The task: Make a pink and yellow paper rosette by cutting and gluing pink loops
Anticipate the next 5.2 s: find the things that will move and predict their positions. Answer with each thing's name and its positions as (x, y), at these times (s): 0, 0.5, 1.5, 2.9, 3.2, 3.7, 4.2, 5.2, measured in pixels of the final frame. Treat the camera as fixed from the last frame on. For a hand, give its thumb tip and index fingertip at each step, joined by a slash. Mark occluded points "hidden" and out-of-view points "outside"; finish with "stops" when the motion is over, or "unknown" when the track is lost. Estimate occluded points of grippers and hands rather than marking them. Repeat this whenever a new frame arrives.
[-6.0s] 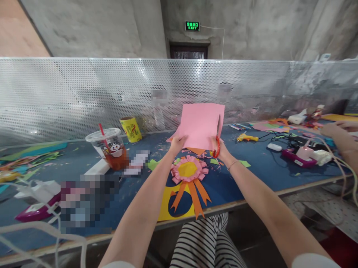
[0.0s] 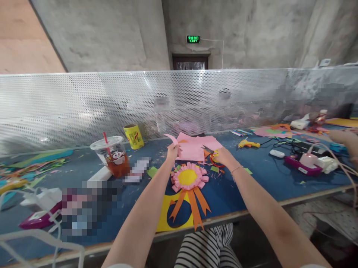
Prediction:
red and yellow scissors: (211, 153) (222, 158) (214, 157) (200, 159) (199, 158) (200, 158) (205, 150) (213, 160)
pink paper strip: (172, 140) (200, 154) hidden (192, 144) (191, 144) (191, 144) (183, 150) (189, 155)
left hand: (178, 146)/(180, 147) (200, 160)/(194, 165) unknown
right hand: (214, 156)/(217, 155) (202, 154)/(202, 153) (215, 159)/(220, 160) (198, 162)/(200, 162) (198, 161)/(200, 160) (197, 161)/(202, 161) (207, 156)/(210, 154) (193, 168)/(189, 167)

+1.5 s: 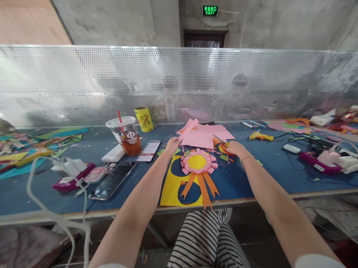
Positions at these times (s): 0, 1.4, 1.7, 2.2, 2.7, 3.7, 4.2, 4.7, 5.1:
red and yellow scissors: (223, 145) (211, 146) (211, 144) (212, 144) (217, 138) (230, 147) stops
pink paper strip: hidden (203, 130) (203, 130) (202, 130) (193, 135) (199, 140) (197, 140) (196, 134) (190, 139)
right hand: (223, 147)/(228, 149) (207, 148)/(209, 149) (207, 147)/(209, 147) (207, 147)/(211, 148) (216, 144)/(219, 142) (202, 153)/(199, 152) (199, 157)/(196, 157) (204, 148)/(202, 148) (206, 144)/(205, 143)

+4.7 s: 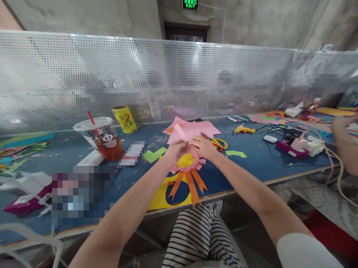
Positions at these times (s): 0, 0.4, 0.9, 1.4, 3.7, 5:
pink paper strip: (181, 133) (175, 138) (175, 141) (174, 143) (186, 147) (185, 138)
yellow glue gun: (244, 130) (244, 130) (244, 130) (244, 130) hidden (204, 126)
left hand: (189, 143)/(187, 143) (190, 141)/(188, 141) (191, 142)/(190, 141) (190, 141)/(187, 140) (188, 145)/(185, 150) (188, 143)/(185, 147)

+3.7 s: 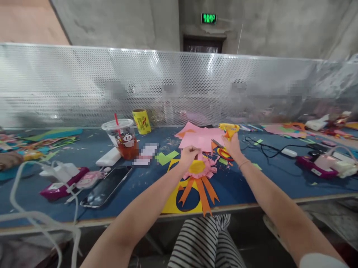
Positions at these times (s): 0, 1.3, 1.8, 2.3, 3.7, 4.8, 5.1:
pink paper strip: (199, 153) (199, 144) (198, 144) (198, 143) (202, 148) (205, 148) (205, 148)
yellow glue gun: hidden (219, 134) (219, 133) hidden (244, 148) stops
left hand: (202, 151)/(198, 155) (201, 149)/(198, 152) (201, 148)/(198, 151) (200, 147)/(197, 149) (202, 150)/(202, 148) stops

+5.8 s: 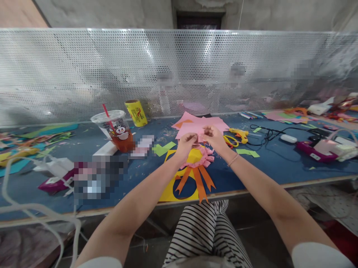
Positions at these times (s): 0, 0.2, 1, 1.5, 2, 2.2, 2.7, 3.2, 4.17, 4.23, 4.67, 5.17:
pink paper strip: (201, 137) (202, 137) (203, 137) (203, 137) (203, 137) (203, 137) (204, 136) (196, 132) (193, 133) (193, 133) (196, 134) (197, 134)
yellow glue gun: (240, 135) (240, 135) (240, 135) (240, 135) (240, 135) (240, 135) (240, 135) (239, 133) (237, 121) (237, 119) (222, 120) (217, 122)
left hand: (199, 137)/(199, 138) (202, 138)/(199, 138) (204, 141)/(200, 140) (205, 142)/(201, 140) (205, 141)/(200, 140) (204, 140)/(199, 138) (205, 142)/(203, 141) (198, 138)/(195, 139) (194, 137)/(192, 139) (194, 137)/(192, 139) (198, 138)/(195, 141) (199, 139)/(197, 142)
right hand: (202, 136)/(204, 129) (202, 135)/(204, 128) (205, 135)/(206, 127) (206, 135)/(205, 127) (207, 134)/(207, 128) (207, 134)/(207, 127) (209, 134)/(209, 127) (237, 130)/(241, 128) (237, 127)/(236, 125) (234, 126)/(237, 124) (219, 128)/(227, 122) (217, 129)/(223, 121)

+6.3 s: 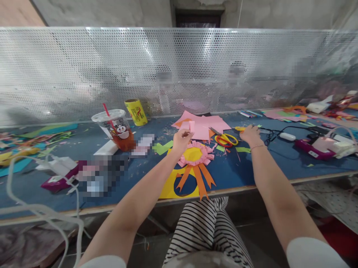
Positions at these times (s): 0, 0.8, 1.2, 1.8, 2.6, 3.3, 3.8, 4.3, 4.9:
pink paper strip: (192, 128) (205, 126) (211, 129) (207, 129) (209, 122) (228, 114) (235, 109) (215, 122) (214, 122)
pink and yellow rosette with orange ribbons: (193, 155) (193, 155) (193, 155) (197, 155) (199, 150) (209, 139) (197, 126) (192, 126) (197, 127)
yellow paper with circular cutouts: (177, 180) (177, 180) (177, 180) (180, 188) (180, 179) stops
left hand: (194, 133)/(192, 134) (197, 137)/(200, 133) (191, 148)/(186, 140) (196, 146)/(198, 133) (200, 139)/(198, 127) (205, 143)/(199, 130) (192, 134)/(195, 135) (188, 135)/(192, 136) (186, 132)/(190, 135)
right hand: (239, 130)/(243, 126) (207, 130)/(209, 130) (212, 132)/(214, 132) (207, 131)/(209, 132) (212, 128)/(212, 128) (229, 120)/(228, 119) (235, 116)/(235, 112) (216, 128)/(214, 125) (219, 124)/(216, 122)

